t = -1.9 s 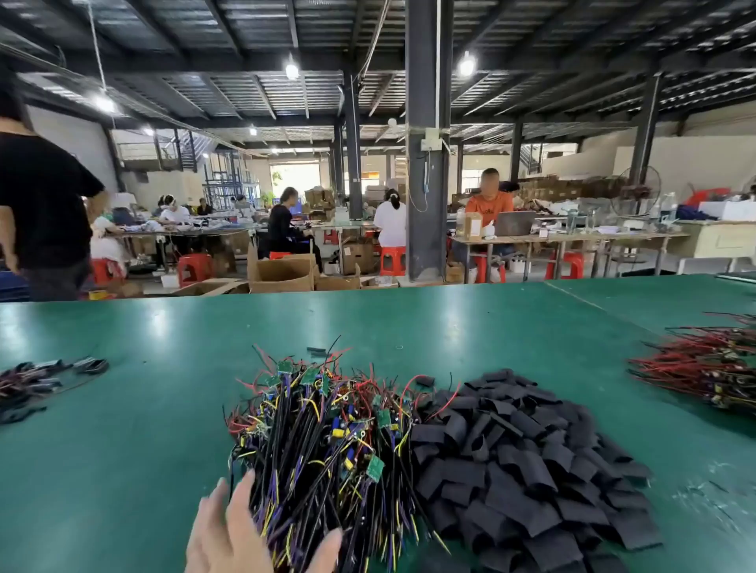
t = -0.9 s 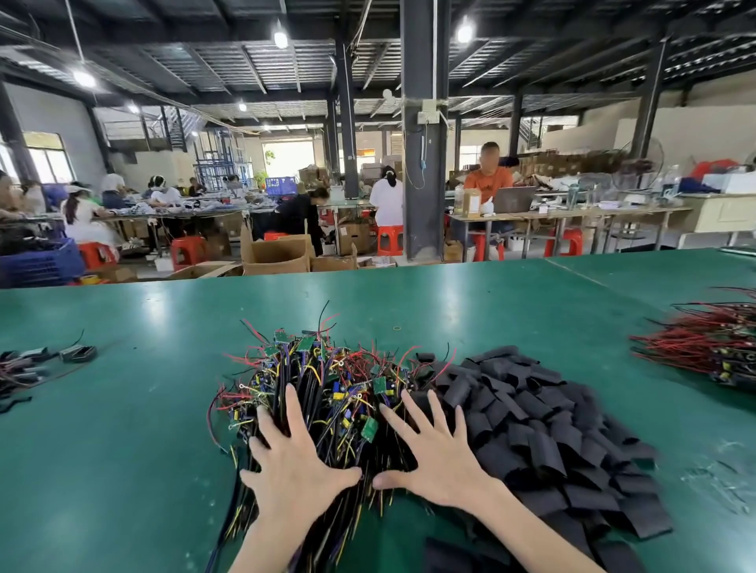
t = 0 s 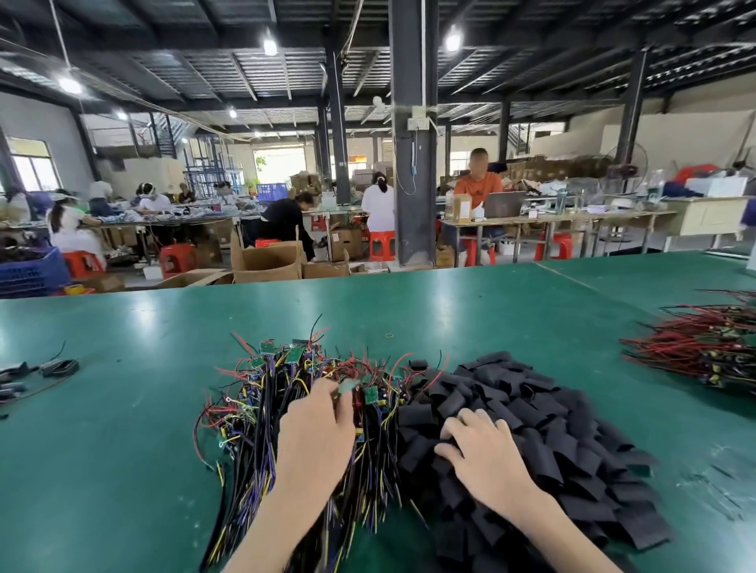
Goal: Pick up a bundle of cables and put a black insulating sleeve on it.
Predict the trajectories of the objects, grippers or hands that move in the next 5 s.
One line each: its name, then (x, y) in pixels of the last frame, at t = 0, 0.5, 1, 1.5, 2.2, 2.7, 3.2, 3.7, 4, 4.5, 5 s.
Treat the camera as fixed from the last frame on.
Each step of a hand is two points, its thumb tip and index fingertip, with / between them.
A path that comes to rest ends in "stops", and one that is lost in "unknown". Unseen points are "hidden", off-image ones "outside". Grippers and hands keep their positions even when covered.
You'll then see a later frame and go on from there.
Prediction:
black cable bundle with circuit board and red leads: (347, 392) (305, 376) (317, 410) (332, 427) (343, 437) (371, 449) (367, 442) (375, 457) (373, 454) (381, 428) (351, 435)
black insulating sleeve: hidden (450, 412) (442, 418) (437, 416) (440, 417) (432, 427) (426, 433) (411, 444) (403, 447) (450, 407) (436, 416)
left hand: (346, 384)/(344, 388) (321, 378)/(317, 372) (314, 416)/(330, 395) (331, 430)/(334, 440) (344, 428)/(345, 443) (372, 450)/(384, 439) (366, 442)/(379, 438) (374, 467)/(385, 456) (371, 457)/(373, 425) (379, 457)/(364, 409) (351, 438)/(359, 440)
right hand: (433, 438)/(441, 432) (455, 401)/(465, 411) (423, 435)/(439, 422) (419, 440)/(427, 390) (431, 417)/(419, 399) (427, 422)/(408, 411) (410, 447)/(402, 403) (400, 461)/(391, 423) (421, 464)/(395, 456) (457, 402)/(442, 390) (439, 429)/(431, 391)

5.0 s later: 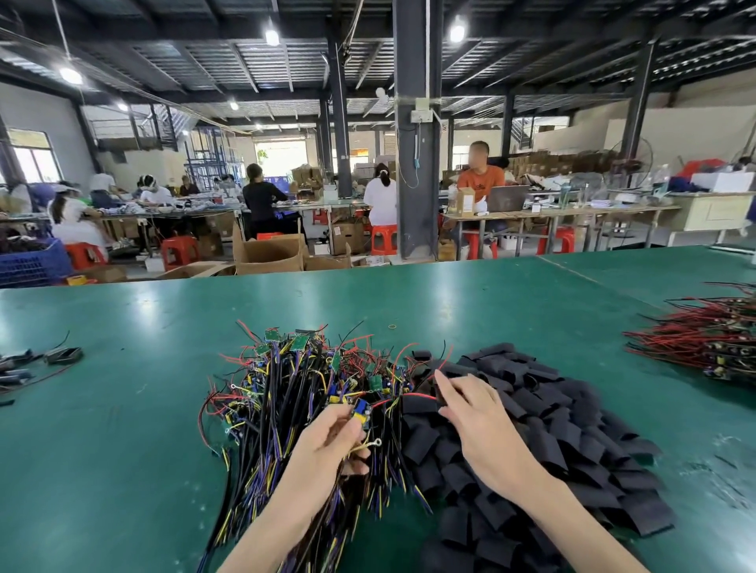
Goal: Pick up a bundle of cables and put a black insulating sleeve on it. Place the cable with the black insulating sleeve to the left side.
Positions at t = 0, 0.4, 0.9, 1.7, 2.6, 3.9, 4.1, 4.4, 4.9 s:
black cable bundle with circuit board and red leads: (358, 419) (363, 436) (382, 441) (372, 451) (159, 485) stops
black insulating sleeve: (443, 402) (433, 422) (412, 437) (396, 452) (169, 456) stops
black cable bundle with circuit board and red leads: hidden hidden hidden hidden (263, 353) (220, 279) (273, 347) (298, 423) (307, 429)
black insulating sleeve: hidden hidden hidden hidden hidden (430, 397) (435, 393) (433, 406) (427, 415)
left hand: (357, 424)/(365, 425) (363, 432)/(364, 425) (379, 442)/(383, 433) (380, 455)/(373, 453) (250, 365)/(255, 346) (209, 232)/(235, 230) (283, 340)/(302, 322) (317, 411)/(320, 411) (322, 415)/(327, 414)
right hand: (445, 416)/(437, 379) (426, 433)/(422, 385) (399, 451)/(388, 398) (393, 467)/(375, 414) (457, 422)/(453, 388) (428, 414)/(423, 381) (431, 405)/(428, 374) (429, 418)/(425, 387) (420, 429)/(413, 396)

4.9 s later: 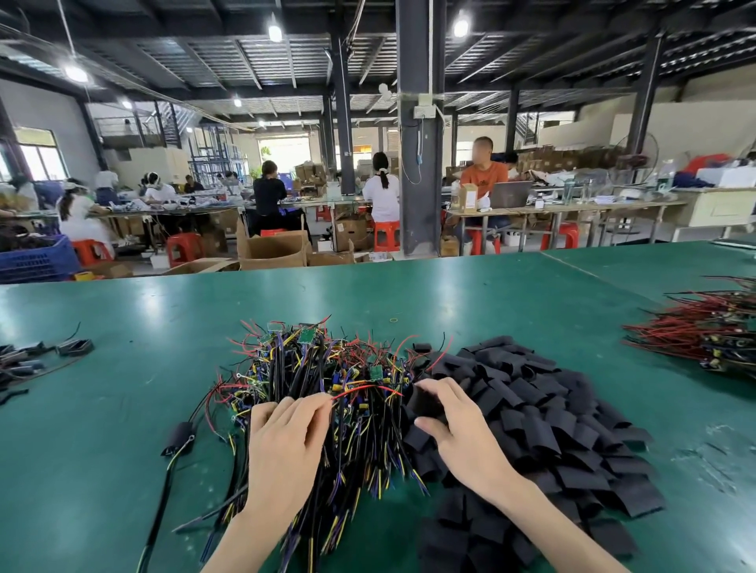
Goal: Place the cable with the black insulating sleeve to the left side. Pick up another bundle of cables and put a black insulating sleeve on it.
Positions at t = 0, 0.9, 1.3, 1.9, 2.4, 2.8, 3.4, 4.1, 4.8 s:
black cable bundle with circuit board and red leads: (310, 413) (339, 434) (355, 433) (369, 431) (364, 437) (365, 441) (350, 439) (184, 445) (184, 460)
black insulating sleeve: (425, 402) (390, 422) (413, 408) (404, 417) (395, 429) (391, 437) (380, 441) (194, 426) (196, 432)
black cable bundle with circuit board and red leads: hidden hidden hidden hidden hidden hidden hidden (309, 354) (312, 331)
left hand: (324, 400)/(328, 400) (357, 440)/(374, 416) (372, 445)/(361, 418) (377, 434)/(370, 439) (376, 440)/(370, 425) (382, 455)/(371, 447) (367, 441)/(365, 415) (189, 445)/(184, 447) (310, 310)/(302, 306)
right hand: (418, 415)/(412, 384) (393, 461)/(383, 411) (425, 439)/(400, 396) (420, 428)/(388, 395) (414, 434)/(381, 398) (399, 434)/(377, 403) (399, 449)/(374, 418) (452, 410)/(455, 375) (446, 399)/(451, 401)

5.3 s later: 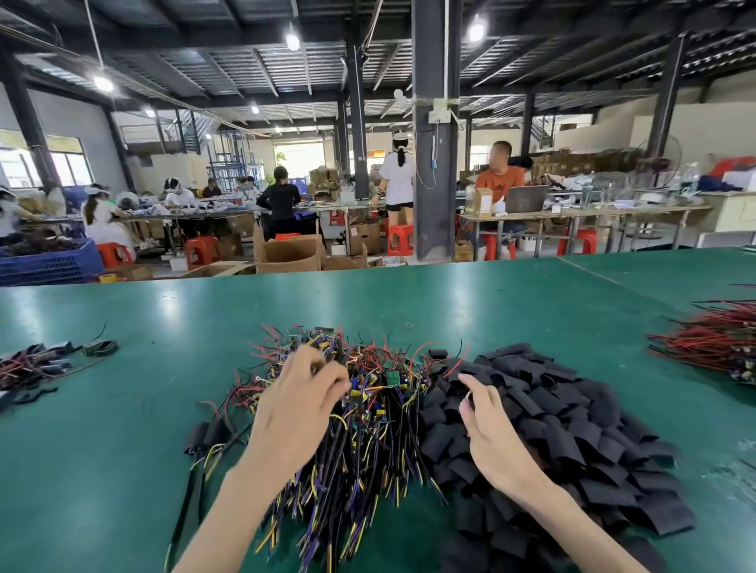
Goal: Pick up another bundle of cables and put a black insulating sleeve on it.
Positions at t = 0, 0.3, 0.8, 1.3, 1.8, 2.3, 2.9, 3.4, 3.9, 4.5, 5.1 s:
black cable bundle with circuit board and red leads: (321, 376) (305, 408) (319, 412) (313, 411) (318, 415) (317, 421) (312, 418) (322, 418) (381, 435) (383, 440) (384, 446)
black insulating sleeve: (468, 399) (457, 407) (448, 412) (438, 421) (443, 418) (442, 414) (436, 415) (437, 415) (419, 431) (417, 435) (409, 446)
left hand: (350, 382)/(343, 378) (315, 420)/(322, 412) (351, 414)/(339, 416) (339, 402)/(339, 407) (352, 412)/(351, 413) (350, 409)/(353, 404) (344, 407)/(348, 403) (353, 413)/(357, 408) (393, 444)/(392, 428) (380, 441)/(387, 428) (389, 449)/(391, 434)
right hand: (463, 406)/(454, 376) (462, 431)/(450, 370) (438, 423)/(434, 389) (423, 438)/(420, 404) (427, 431)/(429, 393) (428, 433)/(433, 393) (428, 436)/(425, 392) (426, 431)/(427, 392) (410, 444)/(406, 416) (410, 448)/(407, 421) (409, 454)/(422, 448)

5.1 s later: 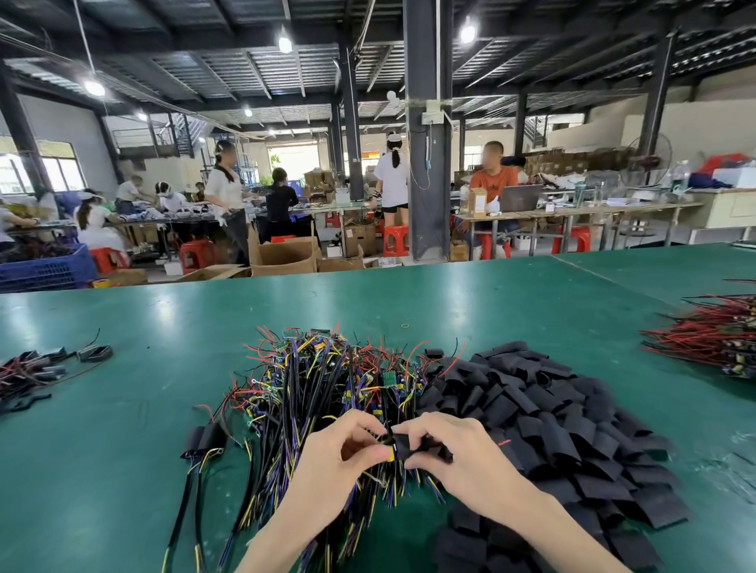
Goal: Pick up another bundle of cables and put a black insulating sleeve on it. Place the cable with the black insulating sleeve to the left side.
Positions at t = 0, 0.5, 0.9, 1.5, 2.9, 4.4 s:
black cable bundle with circuit board and red leads: (380, 447) (372, 449) (266, 388) (201, 455) hidden (159, 476)
black insulating sleeve: (405, 447) (391, 450) (292, 368) (209, 434) hidden (181, 448)
black cable bundle with circuit board and red leads: hidden hidden hidden hidden (361, 320) (328, 411)
left hand: (385, 449)/(387, 434) (381, 455)/(380, 439) (280, 385)/(274, 358) (214, 453)/(188, 439) (362, 315)/(343, 316) (334, 414)/(343, 399)
right hand: (405, 454)/(418, 448) (399, 452)/(410, 456) (403, 433)/(404, 418) (435, 421)/(427, 413) (478, 408)/(472, 395) (438, 418)/(435, 388)

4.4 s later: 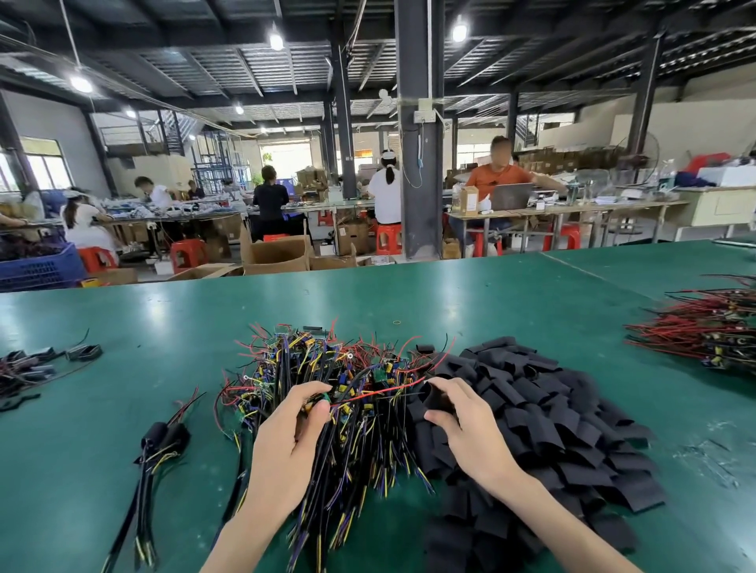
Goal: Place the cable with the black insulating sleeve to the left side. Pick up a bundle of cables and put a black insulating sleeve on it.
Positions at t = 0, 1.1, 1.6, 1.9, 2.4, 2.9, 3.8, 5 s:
black cable bundle with circuit board and red leads: (319, 404) (320, 410) (359, 417) (360, 421) (357, 431) (359, 440) (210, 381) (176, 475)
black insulating sleeve: (435, 398) (437, 397) (391, 420) (392, 423) (384, 433) (380, 440) (235, 345) (195, 450)
left hand: (325, 407)/(334, 392) (333, 415)/(344, 397) (360, 422)/(361, 415) (359, 423)/(363, 418) (368, 434)/(370, 425) (365, 439)/(354, 419) (220, 365)/(207, 350) (397, 451)/(359, 369)
right hand: (428, 410)/(425, 381) (430, 409)/(424, 377) (393, 442)/(380, 402) (396, 435)/(383, 403) (388, 449)/(373, 417) (394, 457)/(370, 424) (427, 407)/(433, 357) (457, 414)/(457, 387)

